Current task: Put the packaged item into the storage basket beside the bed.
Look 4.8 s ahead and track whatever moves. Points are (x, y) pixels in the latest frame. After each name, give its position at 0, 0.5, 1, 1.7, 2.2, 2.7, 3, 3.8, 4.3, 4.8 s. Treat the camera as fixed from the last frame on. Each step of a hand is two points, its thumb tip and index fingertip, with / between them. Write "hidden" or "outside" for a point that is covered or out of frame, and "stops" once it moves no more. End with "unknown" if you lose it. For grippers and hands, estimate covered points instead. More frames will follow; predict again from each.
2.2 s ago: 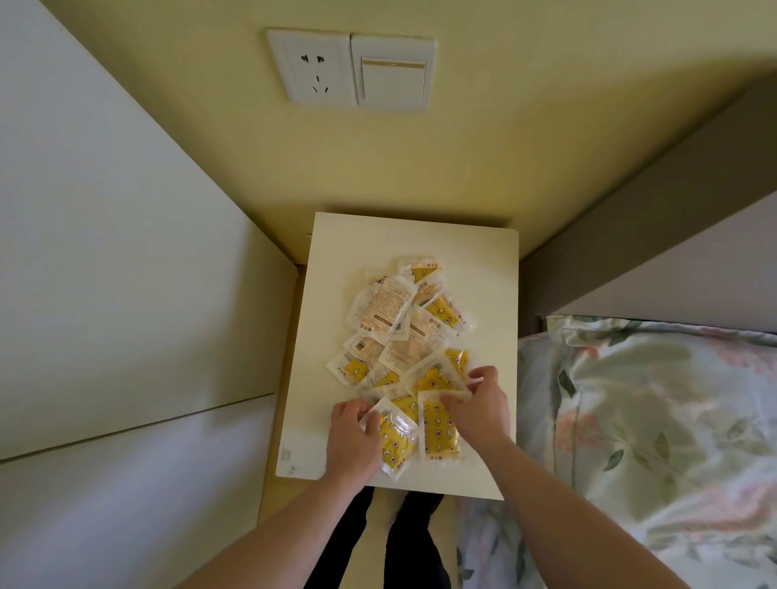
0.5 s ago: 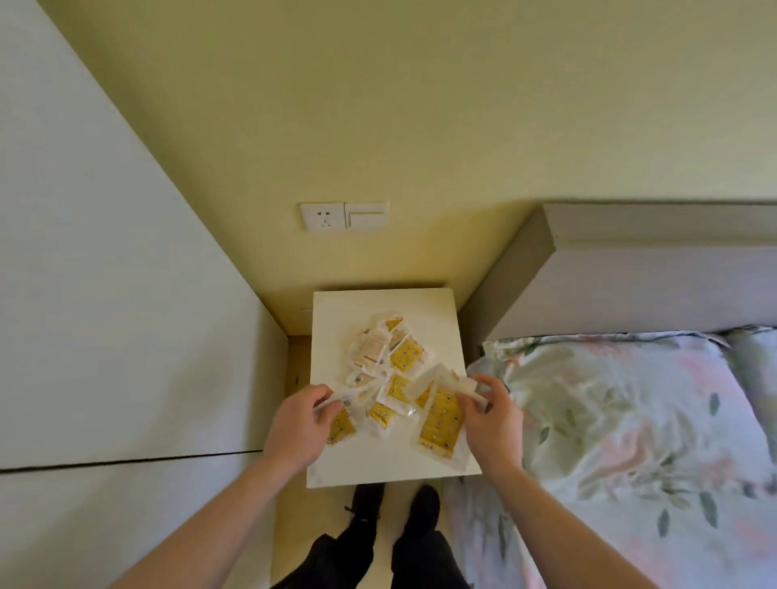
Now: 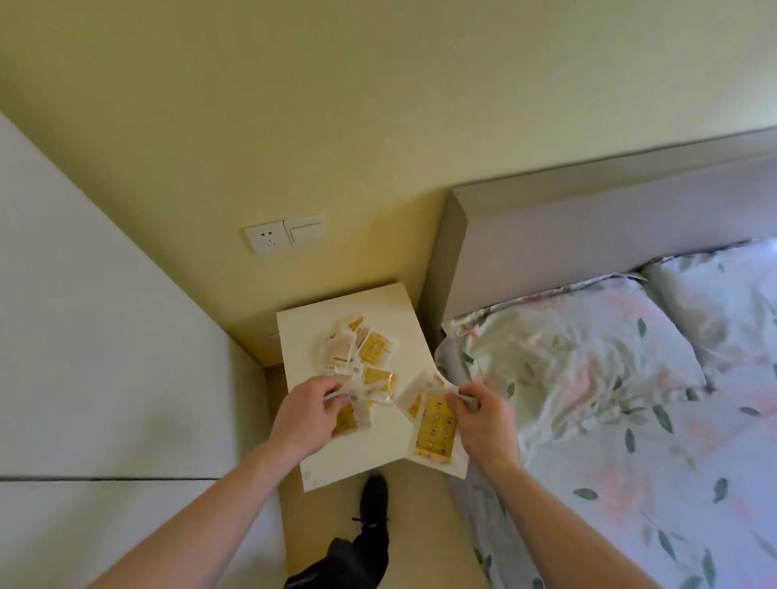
small bunch of yellow packets: (348, 414) outside outside hidden hidden hidden hidden hidden hidden hidden
fanned bunch of yellow packets: (435, 423) outside hidden hidden hidden hidden hidden hidden hidden hidden
left hand: (349, 394)/(335, 411) outside outside unknown
right hand: (451, 397)/(449, 396) outside unknown

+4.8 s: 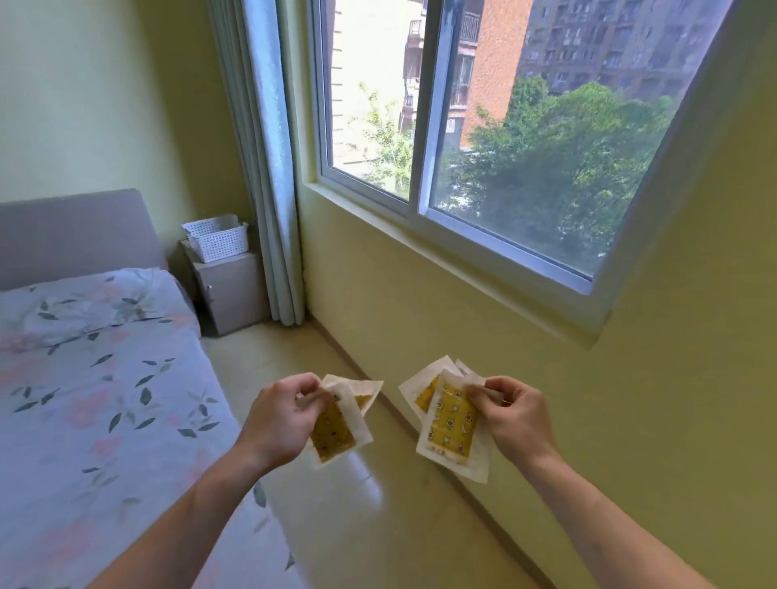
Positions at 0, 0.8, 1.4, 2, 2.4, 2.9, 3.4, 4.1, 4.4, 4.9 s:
small bunch of yellow packets: (338, 420) (265, 340) (231, 270) (196, 242) (192, 226) (205, 232) (215, 250) (209, 257) (207, 259) (212, 247)
fanned bunch of yellow packets: (452, 420) (345, 290) (286, 230) (239, 203) (233, 195) (232, 202) (231, 213) stops
left hand: (331, 388)/(328, 402) (265, 288)/(265, 298) (224, 221)/(222, 227) (185, 195)/(185, 198) (179, 185)/(174, 184) (193, 197)/(185, 193) (198, 214)/(198, 216) (191, 226)/(195, 221) (190, 223)/(192, 226) (194, 212)/(195, 215)
right hand: (465, 384)/(470, 391) (351, 259)/(353, 259) (287, 203)/(291, 208) (237, 179)/(242, 184) (229, 172)/(232, 176) (229, 181)/(231, 183) (226, 192)/(226, 191) stops

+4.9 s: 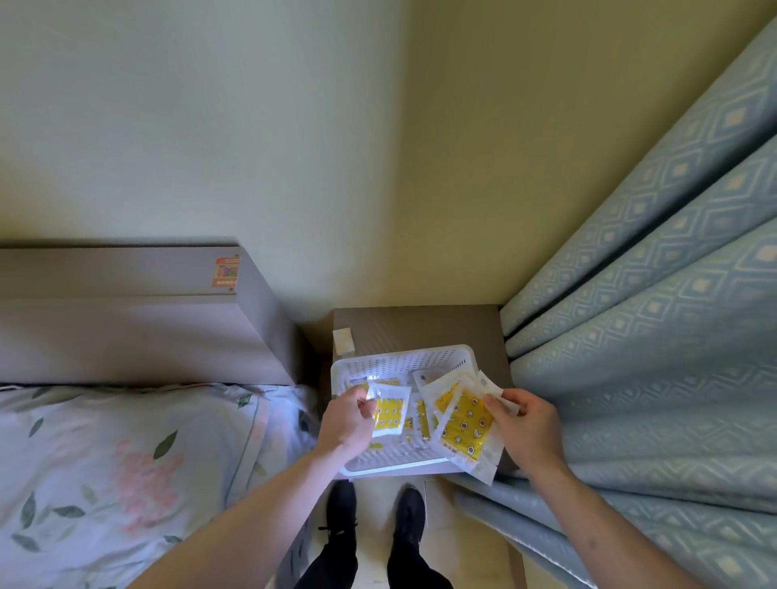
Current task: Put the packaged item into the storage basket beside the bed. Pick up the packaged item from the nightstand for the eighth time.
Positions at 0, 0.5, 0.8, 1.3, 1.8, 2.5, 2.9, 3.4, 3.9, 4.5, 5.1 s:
small bunch of yellow packets: (386, 410) (374, 400) (381, 395) (381, 395) (381, 395) (381, 395) (381, 395) (381, 395) (381, 395) hidden hidden
fanned bunch of yellow packets: (465, 424) (439, 420) (433, 409) (448, 417) (432, 421) (428, 407) (431, 412) (431, 412) (431, 412) hidden hidden
left hand: (370, 397)/(368, 404) (341, 398)/(349, 394) (325, 393)/(331, 391) (329, 405)/(334, 402) (329, 406)/(336, 405) (326, 418)/(334, 415) (317, 494)/(324, 468) outside unknown
right hand: (485, 397)/(487, 401) (453, 393)/(458, 399) (438, 382)/(437, 386) (459, 388)/(455, 388) (441, 398)/(435, 395) (446, 411)/(444, 378) (435, 509)/(438, 459) outside unknown

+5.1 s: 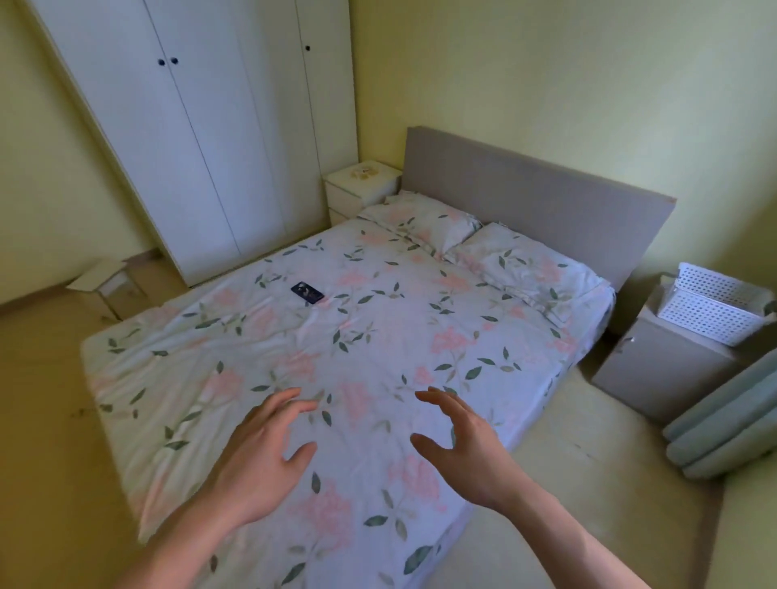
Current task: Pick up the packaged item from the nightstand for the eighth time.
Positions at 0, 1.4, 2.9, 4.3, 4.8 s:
left hand: (309, 442)/(312, 406) outside (26, 135)/(37, 128) (228, 112)/(235, 109) (289, 117)/(295, 116)
right hand: (408, 433)/(411, 390) outside (51, 141)/(68, 133) (237, 110)/(249, 107) (295, 118)/(305, 117)

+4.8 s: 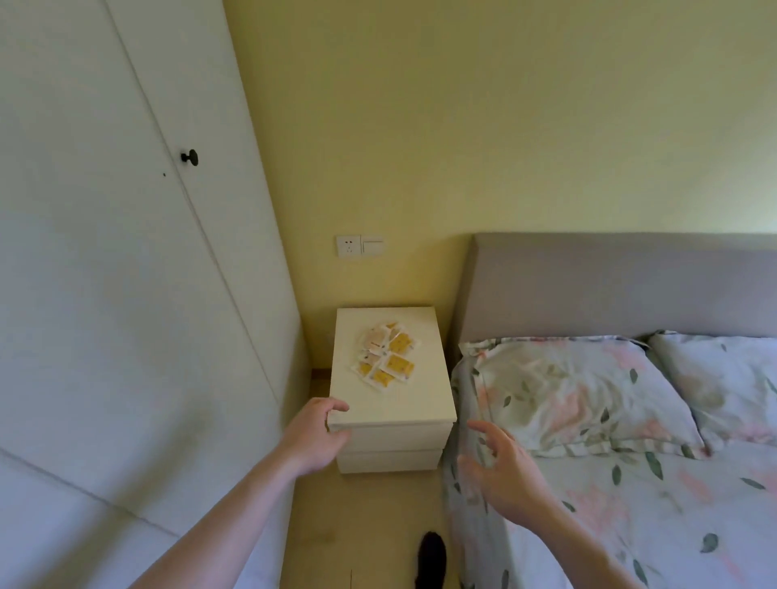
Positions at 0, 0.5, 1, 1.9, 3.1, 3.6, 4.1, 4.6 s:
fanned bunch of yellow and white packets: (398, 366) (398, 366) (399, 364) (407, 351) (430, 400) (428, 381) (427, 388) (435, 378)
left hand: (350, 433)/(349, 408) (371, 358)/(369, 350) (375, 364)/(372, 356) (375, 370)/(373, 367) (365, 359)/(371, 360) (372, 350)/(359, 349) (381, 353)/(377, 355) (390, 342)/(386, 344)
right hand: (460, 460)/(466, 423) (430, 338)/(431, 327) (401, 353)/(407, 340) (408, 341)/(412, 339) (431, 389)/(434, 383) (431, 362)/(434, 363) (429, 370)/(431, 365) (435, 359)/(437, 361)

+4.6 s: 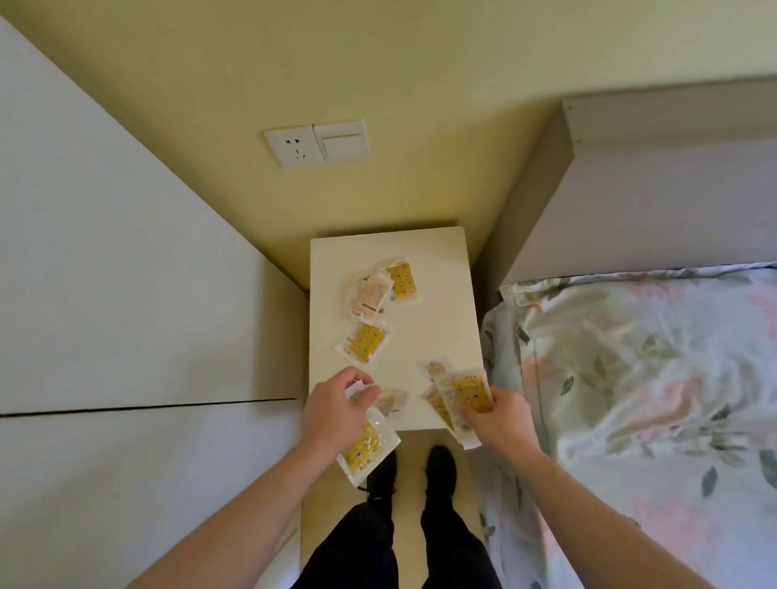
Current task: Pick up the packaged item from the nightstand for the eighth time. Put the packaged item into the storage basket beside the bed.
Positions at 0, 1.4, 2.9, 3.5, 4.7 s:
small bunch of yellow and white packets: (368, 437) outside hidden hidden hidden
left hand: (378, 385)/(372, 389) outside unknown

